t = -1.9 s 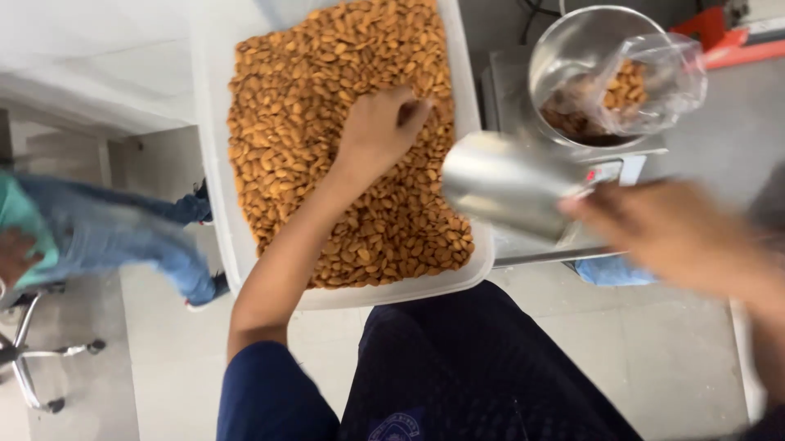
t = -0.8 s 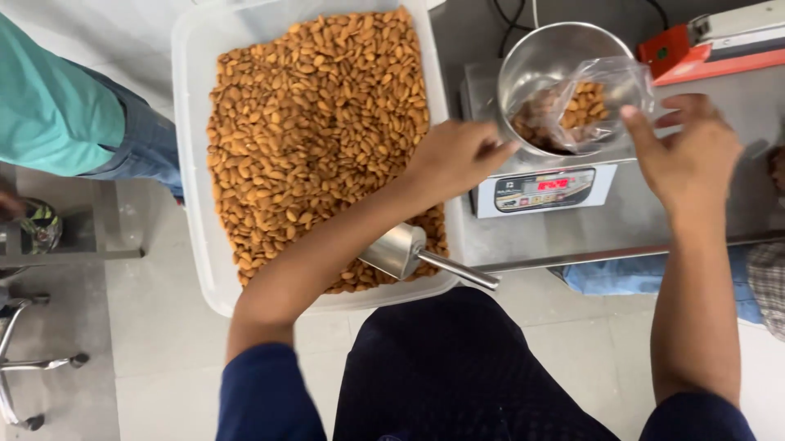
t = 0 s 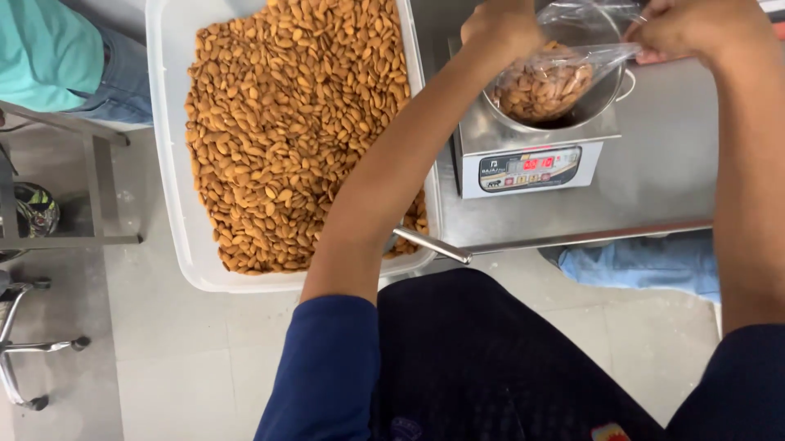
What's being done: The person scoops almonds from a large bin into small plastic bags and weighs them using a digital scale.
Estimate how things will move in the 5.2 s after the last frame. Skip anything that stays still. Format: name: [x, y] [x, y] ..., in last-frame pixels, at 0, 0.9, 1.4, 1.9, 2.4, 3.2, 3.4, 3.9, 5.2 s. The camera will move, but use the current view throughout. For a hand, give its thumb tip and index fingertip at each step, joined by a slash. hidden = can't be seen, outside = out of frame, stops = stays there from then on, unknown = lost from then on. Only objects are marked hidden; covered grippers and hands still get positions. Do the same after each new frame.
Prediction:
metal scoop: [399, 234] [399, 234] [399, 234] [384, 194] [359, 74] [218, 95] [253, 149] [399, 147] [355, 190]
clear plastic bag of almonds: [554, 71] [566, 58] [583, 70] stops
left hand: [526, 45]/[525, 29] [531, 43]/[528, 24] [284, 108]/[272, 113] [230, 245]/[219, 238] [225, 255]/[217, 248] [227, 252]/[220, 248] [227, 249]/[221, 245] stops
right hand: [639, 44]/[633, 41] [632, 33]/[642, 30] [433, 243]/[442, 213] [427, 211]/[437, 193] [390, 111]/[412, 107] [281, 90]/[283, 80] [307, 134]/[305, 117] [419, 155]/[461, 160] [385, 198]/[413, 215]

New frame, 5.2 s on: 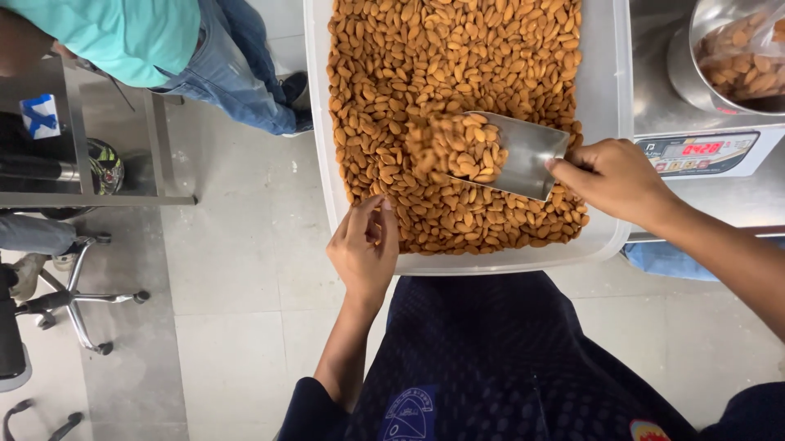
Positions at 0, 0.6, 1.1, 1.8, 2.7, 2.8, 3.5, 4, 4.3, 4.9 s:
metal scoop: [513, 157] [581, 132] [776, 115] outside outside outside [578, 197] [519, 165] [522, 146] [554, 130]
clear plastic bag of almonds: [742, 55] [742, 55] [742, 55] [709, 68] [693, 75] [701, 71] [750, 47] stops
left hand: [386, 203]/[381, 199] [406, 176]/[402, 172] [608, 78]/[600, 77] [769, 22]/[745, 24] [726, 16]/[663, 45] [628, 53]/[591, 60] [398, 185]/[389, 183] [399, 184]/[389, 185] [390, 183]/[384, 185] [292, 132]/[273, 119]
right hand: [551, 168]/[574, 190] [628, 155]/[640, 192] outside outside outside outside [598, 200]/[668, 208] [534, 171]/[584, 187] [543, 156]/[584, 177] [591, 146]/[618, 179]

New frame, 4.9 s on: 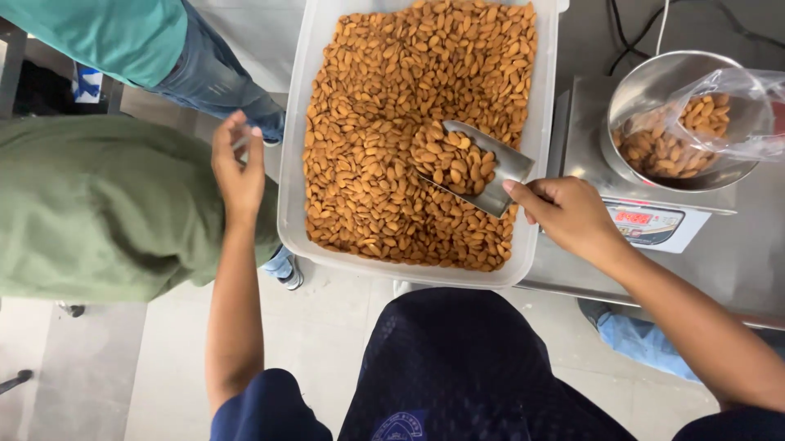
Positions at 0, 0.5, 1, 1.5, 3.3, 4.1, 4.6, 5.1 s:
metal scoop: [478, 169] [499, 178] [512, 182] [581, 172] [747, 153] [508, 147] [464, 174] [475, 160]
left hand: [258, 132]/[244, 117] [262, 75]/[253, 51] [236, 63]/[236, 42] [248, 63]/[249, 44] [591, 92]/[588, 78] [322, 166]/[306, 145] [315, 164]/[305, 146] [313, 164]/[306, 147]
right hand: [508, 189]/[535, 224] [530, 202]/[553, 236] [545, 207]/[564, 241] [623, 208]/[626, 249] outside/[782, 216] [513, 163]/[558, 176] [477, 183]/[505, 206] [508, 180]/[529, 213]

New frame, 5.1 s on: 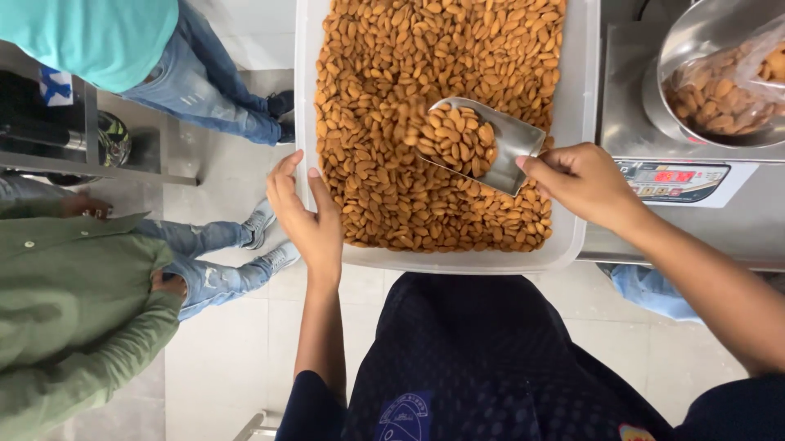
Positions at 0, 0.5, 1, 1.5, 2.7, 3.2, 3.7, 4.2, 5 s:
metal scoop: [485, 146] [555, 136] outside outside outside [701, 135] [505, 66] [494, 154] [468, 157]
clear plastic bag of almonds: [730, 88] [730, 88] [730, 88] [763, 96] [687, 81] [733, 79] stops
left hand: [311, 173]/[301, 154] [371, 129]/[365, 106] [629, 104]/[637, 84] [750, 120]/[761, 100] outside [464, 98]/[450, 95] [338, 175]/[328, 167] [343, 173]/[335, 165] [345, 167]/[338, 160]
right hand: [522, 165]/[547, 197] [608, 170]/[616, 211] outside outside outside [721, 167]/[721, 180] [547, 97]/[552, 100] [511, 165]/[555, 176] [486, 170]/[502, 192]

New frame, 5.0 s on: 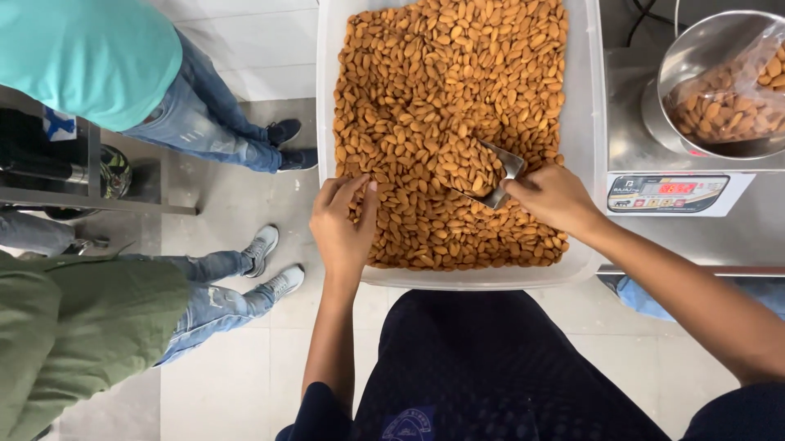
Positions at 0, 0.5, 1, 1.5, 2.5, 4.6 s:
metal scoop: [486, 173] [489, 150] [531, 154] [581, 153] outside [705, 214]
clear plastic bag of almonds: [731, 98] [731, 98] [731, 98] [731, 98] [716, 108] [733, 98]
left hand: [372, 184]/[365, 177] [372, 187]/[363, 179] [373, 182]/[366, 173] [430, 148]/[426, 136] [731, 82]/[699, 87] [713, 27]/[691, 44]
right hand: [505, 185]/[520, 206] [526, 176]/[532, 204] [573, 183]/[572, 211] [621, 188]/[615, 212] outside [694, 257]/[718, 273]

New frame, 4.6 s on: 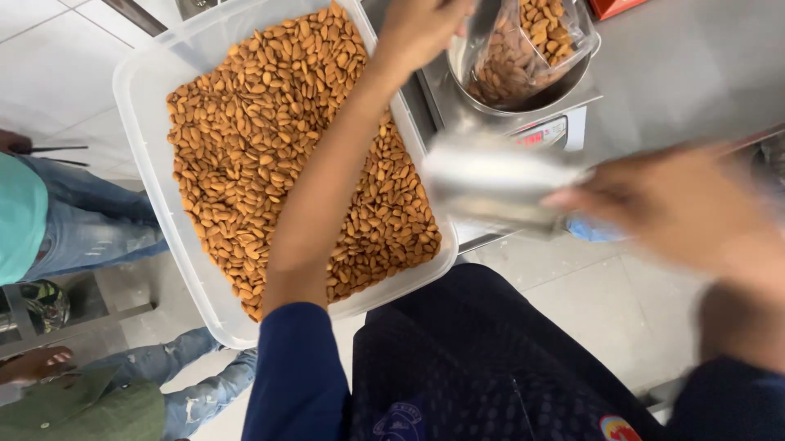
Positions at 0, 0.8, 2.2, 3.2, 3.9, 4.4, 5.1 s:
metal scoop: [505, 184] [383, 243] [383, 243] [383, 243] [383, 243] [383, 243] [360, 228]
clear plastic bag of almonds: [525, 47] [541, 63] [554, 48] [530, 54] [521, 53] [521, 46] [521, 46]
left hand: outside/[469, 11] [543, 6]/outside outside [500, 28]/[475, 55] [489, 9]/[463, 20] [395, 58]/[354, 100] [201, 269]/[193, 276]
right hand: [516, 225]/[553, 225] [494, 199]/[512, 180] [618, 197]/[630, 197] [613, 22]/[613, 34] [632, 3]/outside [487, 226]/[505, 192] [388, 261]/[418, 226]

